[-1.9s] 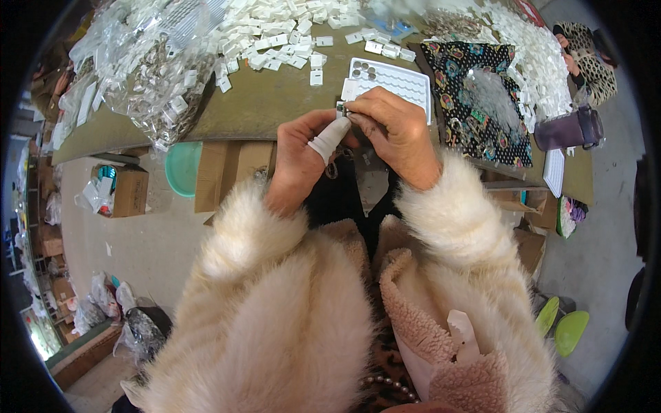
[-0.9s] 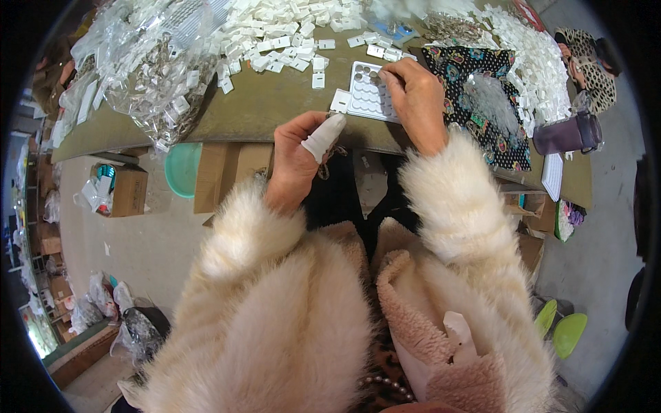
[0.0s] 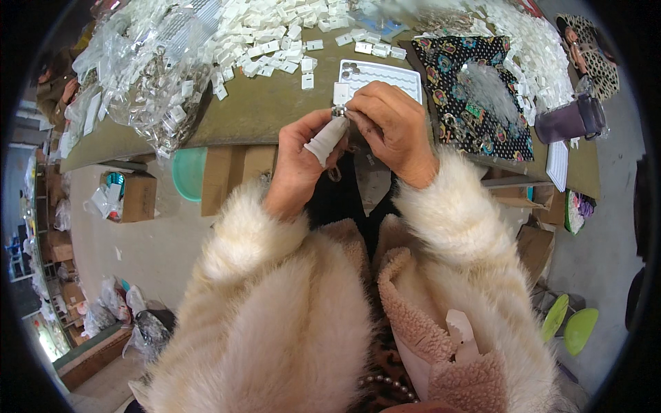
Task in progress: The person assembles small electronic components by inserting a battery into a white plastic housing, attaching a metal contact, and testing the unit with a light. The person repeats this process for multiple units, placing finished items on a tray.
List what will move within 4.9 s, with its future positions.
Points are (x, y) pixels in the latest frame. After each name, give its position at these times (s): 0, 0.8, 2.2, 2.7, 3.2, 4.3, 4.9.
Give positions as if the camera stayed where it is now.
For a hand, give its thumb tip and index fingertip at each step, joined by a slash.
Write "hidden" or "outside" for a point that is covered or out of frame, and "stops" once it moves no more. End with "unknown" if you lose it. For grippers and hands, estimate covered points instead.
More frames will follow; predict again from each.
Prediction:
white keychain light housing: (341, 101) (377, 121) (386, 140) (395, 145) (398, 148) (406, 140) (402, 137)
left hand: (340, 122)/(350, 119) (370, 143)/(375, 143) (375, 137)/(385, 133) (384, 140)/(393, 140) (385, 148)/(394, 144) (404, 146)/(405, 119) (389, 133)/(400, 132)
right hand: (352, 111)/(355, 108) (373, 118)/(369, 113) (483, 111)/(485, 107) (491, 102)/(493, 106) (478, 105)/(478, 108) (415, 123)/(419, 120) (416, 137)/(422, 129)

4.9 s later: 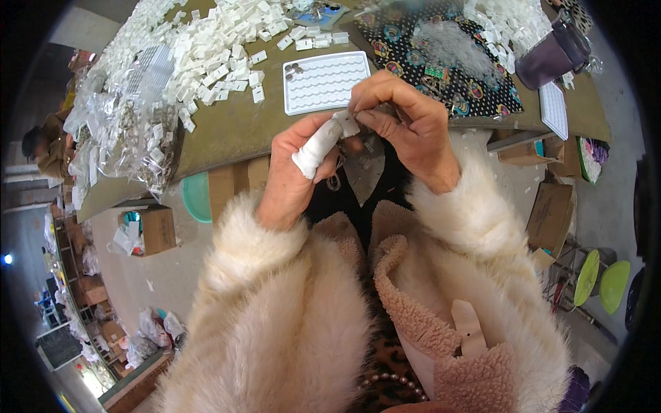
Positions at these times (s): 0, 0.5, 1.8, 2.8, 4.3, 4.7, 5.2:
white keychain light housing: (347, 124) (344, 126) hidden hidden (303, 137) (292, 134) (304, 137)
white keychain light housing: hidden hidden hidden (251, 68) (338, 112) (314, 103) (325, 106)
bunch of metal keychain clasps: (418, 98) (418, 98) (418, 98) (382, 115) hidden (370, 116) (417, 91)
left hand: (331, 125)/(350, 119) (330, 124)/(347, 128) (240, 93)/(240, 89) (241, 71)/(248, 65) (346, 132)/(338, 117) (319, 112)/(319, 107) (334, 115)/(333, 102)
right hand: (362, 120)/(363, 111) (355, 120)/(356, 115) (425, 73)/(434, 62) (399, 89)/(387, 67) (357, 129)/(344, 117) (397, 96)/(396, 82) (349, 125)/(345, 100)

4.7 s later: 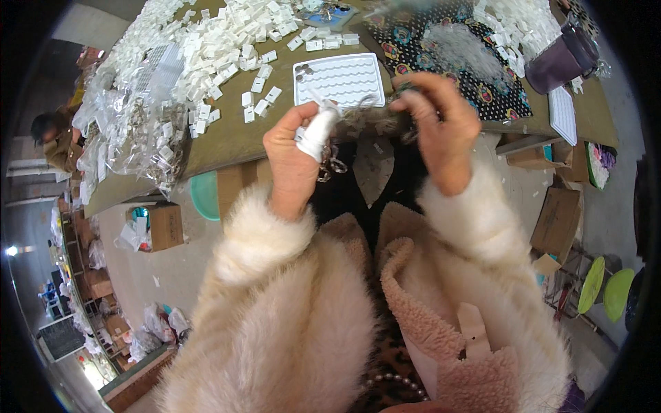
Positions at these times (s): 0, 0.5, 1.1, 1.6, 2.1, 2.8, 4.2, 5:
white keychain light housing: (324, 104) (335, 108) (328, 112) (331, 114) (326, 116) (344, 120) (271, 97) (275, 96)
bunch of metal keychain clasps: (380, 119) (425, 93) stops
left hand: (329, 114)/(329, 108) (344, 117)/(343, 104) (316, 115)/(333, 112) (335, 121)/(342, 112) (329, 121)/(342, 109) (339, 128)/(352, 142) (276, 112)/(289, 115) (285, 114)/(293, 110)
right hand: (406, 99)/(406, 85) (359, 128)/(354, 102) (359, 127)/(361, 122) (362, 129)/(365, 124) (354, 123)/(360, 122) (355, 142)/(355, 134) (319, 69)/(313, 61) (291, 96)/(286, 85)

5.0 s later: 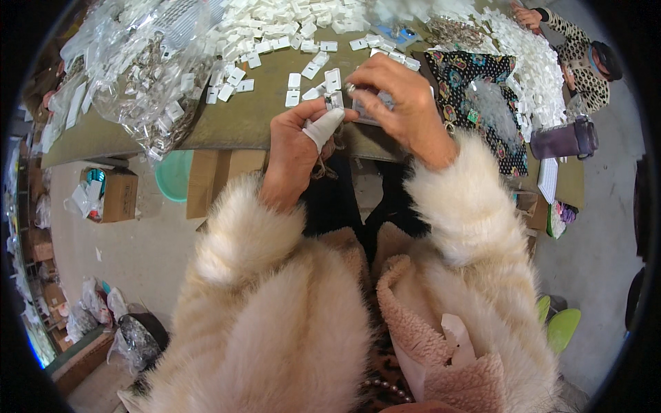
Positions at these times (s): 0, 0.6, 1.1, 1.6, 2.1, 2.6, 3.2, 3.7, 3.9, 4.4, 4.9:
white keychain light housing: (334, 90) (333, 91) (336, 95) (333, 91) (334, 101) (362, 123) (451, 170) (435, 172) (433, 172) (419, 169) (426, 176)
left hand: (340, 114)/(346, 111) (337, 115)/(340, 113) (334, 110)/(343, 115) (334, 108)/(343, 109) (342, 121)/(347, 128) (363, 145)/(368, 143) (444, 179)/(443, 180) (432, 160)/(429, 180) (430, 161)/(429, 191) (413, 162)/(418, 172) (420, 171)/(425, 174)
right hand: (356, 98)/(359, 86) (343, 103)/(344, 93) (361, 98)/(354, 90) (370, 91)/(372, 86) (348, 111)/(349, 107) (390, 138)/(388, 127) (453, 170)/(457, 165) (426, 177)/(446, 157) (424, 177)/(442, 159) (485, 122)/(489, 117) (477, 118)/(481, 115)

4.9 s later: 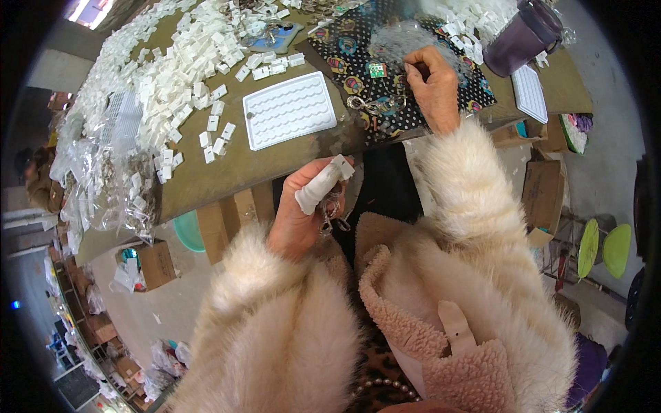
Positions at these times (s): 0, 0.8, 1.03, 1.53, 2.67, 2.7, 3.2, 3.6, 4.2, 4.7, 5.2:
white keychain light housing: (342, 167) (333, 174) (333, 174) (327, 175) (331, 145) (331, 145) (331, 146) (327, 144) (328, 146) (306, 140) (328, 144)
left hand: (327, 169)/(346, 165) (322, 179)/(336, 169) (321, 176)/(338, 171) (315, 180)/(332, 170) (313, 139)/(341, 147) (313, 138)/(343, 146) (310, 145)/(340, 149) (306, 139)/(333, 147) (310, 142)/(335, 150) (283, 137)/(325, 139) (310, 140)/(334, 141)
right hand: (403, 68)/(406, 63) (397, 68)/(400, 63) (396, 66)/(399, 62) (400, 66)/(401, 61) (337, 131)/(341, 130) (338, 129)/(342, 128) (339, 135)/(341, 136) (333, 135)/(337, 135) (333, 136)/(338, 137) (403, 77)/(408, 78) (406, 79)/(402, 76)

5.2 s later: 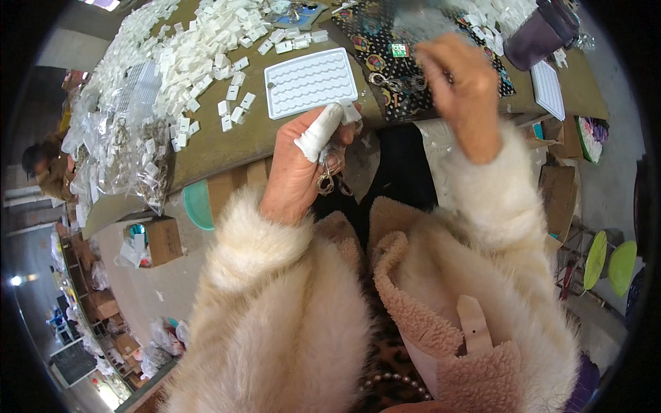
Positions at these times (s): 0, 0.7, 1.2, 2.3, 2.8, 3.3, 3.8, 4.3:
white keychain light housing: (349, 114) (337, 132) (313, 148) hidden hidden hidden hidden hidden
bunch of metal keychain clasps: (397, 83) (397, 83) (397, 83) (397, 83) (397, 83) (397, 83) (356, 133) (296, 146)
white hinged plastic housing: (243, 107) (243, 107) (243, 107) (243, 107) (243, 107) (272, 99) (313, 89) hidden
left hand: (332, 108)/(355, 112) (323, 123)/(340, 141) (298, 122)/(328, 142) (36, 175)/(47, 162) (101, 120)/(100, 116) (237, 110)/(233, 101) (319, 88)/(321, 80) (262, 129)/(269, 115)
right hand: (428, 58)/(424, 55) (341, 125)/(345, 120) (396, 65)/(396, 59) (407, 55)/(414, 49) (411, 55)/(411, 47) (411, 56)/(414, 49) (364, 106)/(357, 94) (268, 130)/(263, 119)

